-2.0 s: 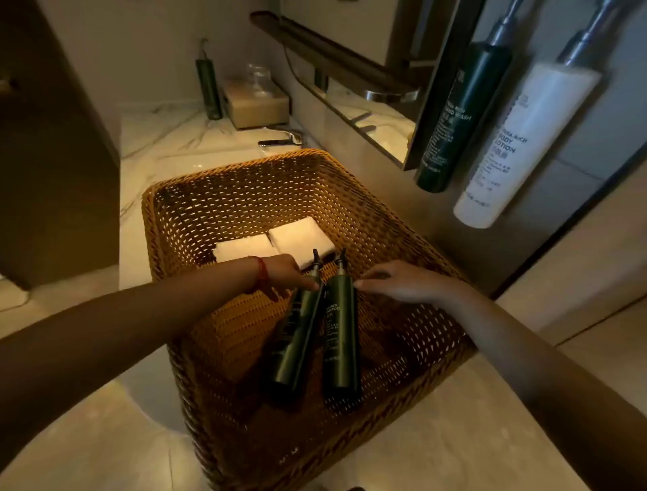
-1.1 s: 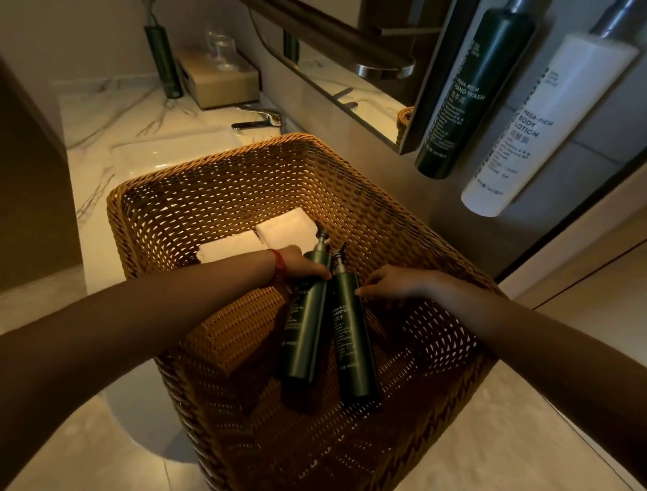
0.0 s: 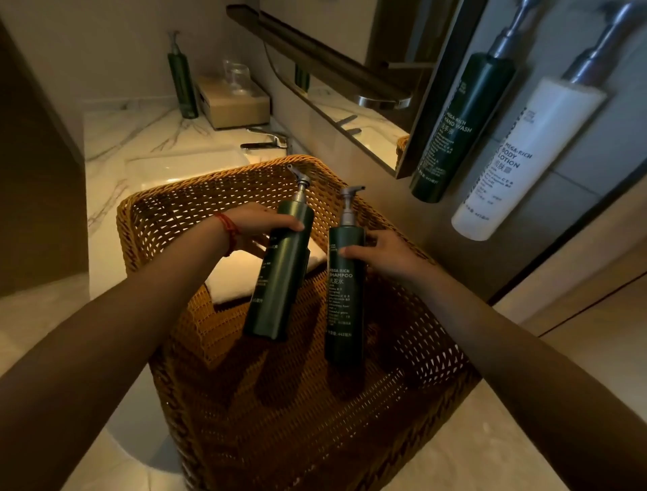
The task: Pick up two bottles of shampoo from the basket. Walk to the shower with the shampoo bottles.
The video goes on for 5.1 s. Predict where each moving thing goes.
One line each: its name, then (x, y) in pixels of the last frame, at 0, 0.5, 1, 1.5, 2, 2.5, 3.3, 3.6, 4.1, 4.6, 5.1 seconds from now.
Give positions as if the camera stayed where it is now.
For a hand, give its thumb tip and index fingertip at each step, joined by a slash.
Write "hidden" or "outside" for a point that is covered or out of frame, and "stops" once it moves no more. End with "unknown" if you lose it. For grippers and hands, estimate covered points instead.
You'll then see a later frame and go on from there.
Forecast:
green body cleanser pump bottle: (280, 267) (264, 269) (148, 353) hidden hidden hidden hidden outside outside outside outside
green shampoo pump bottle: (346, 292) (367, 279) (304, 345) hidden hidden hidden outside outside outside outside outside
left hand: (303, 228)/(292, 227) (273, 208)/(270, 211) (111, 266)/(131, 259) unknown
right hand: (341, 249)/(346, 240) (359, 214)/(355, 217) (285, 220)/(290, 244) outside unknown

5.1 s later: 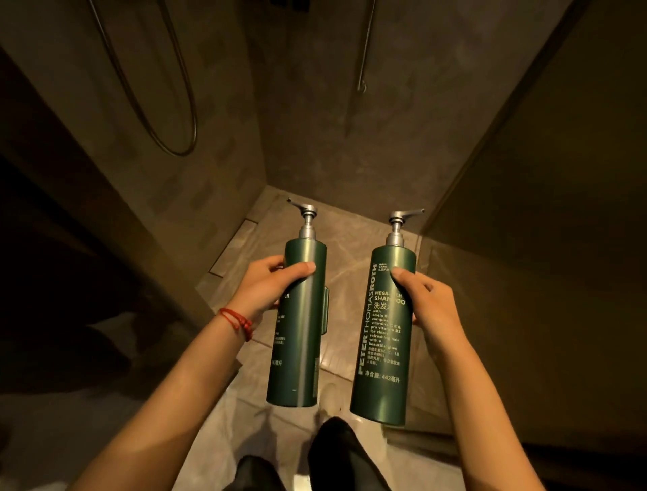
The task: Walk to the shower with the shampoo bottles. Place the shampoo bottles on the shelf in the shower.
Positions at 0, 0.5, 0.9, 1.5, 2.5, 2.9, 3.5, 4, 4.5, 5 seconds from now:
green body cleanser pump bottle: (299, 319) (325, 184) (299, 116) (241, 81) outside outside outside outside outside outside
green shampoo pump bottle: (385, 330) (395, 175) (356, 101) (277, 49) outside outside outside outside outside outside
left hand: (315, 263)/(310, 261) (329, 144)/(323, 150) (301, 82)/(297, 93) (219, 51)/(212, 59) outside outside outside outside outside outside
right hand: (389, 268)/(384, 282) (392, 138)/(390, 146) (350, 73)/(350, 79) (249, 28)/(253, 31) outside outside outside outside outside outside

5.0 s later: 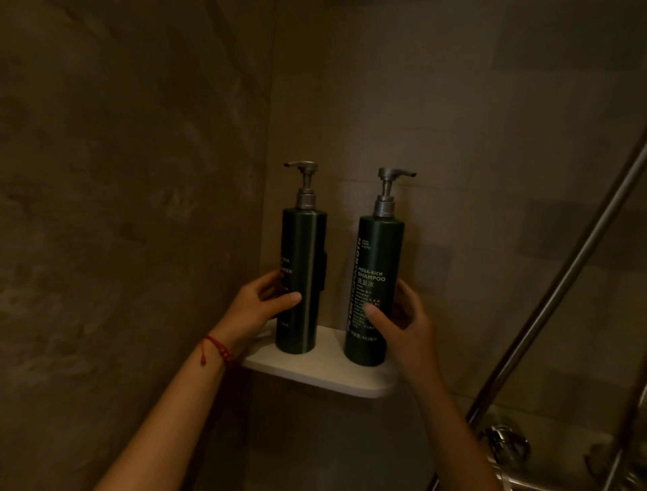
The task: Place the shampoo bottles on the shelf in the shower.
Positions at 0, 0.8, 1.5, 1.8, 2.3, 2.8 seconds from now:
left hand: (301, 295)/(298, 269) (301, 305)/(299, 282) (299, 304)/(288, 277) (297, 303)/(289, 278) (296, 304)/(284, 278) (293, 317)/(271, 280)
right hand: (365, 308)/(391, 272) (367, 311)/(378, 284) (363, 315)/(379, 286) (360, 322)/(374, 292) (359, 318)/(369, 290) (365, 329)/(379, 297)

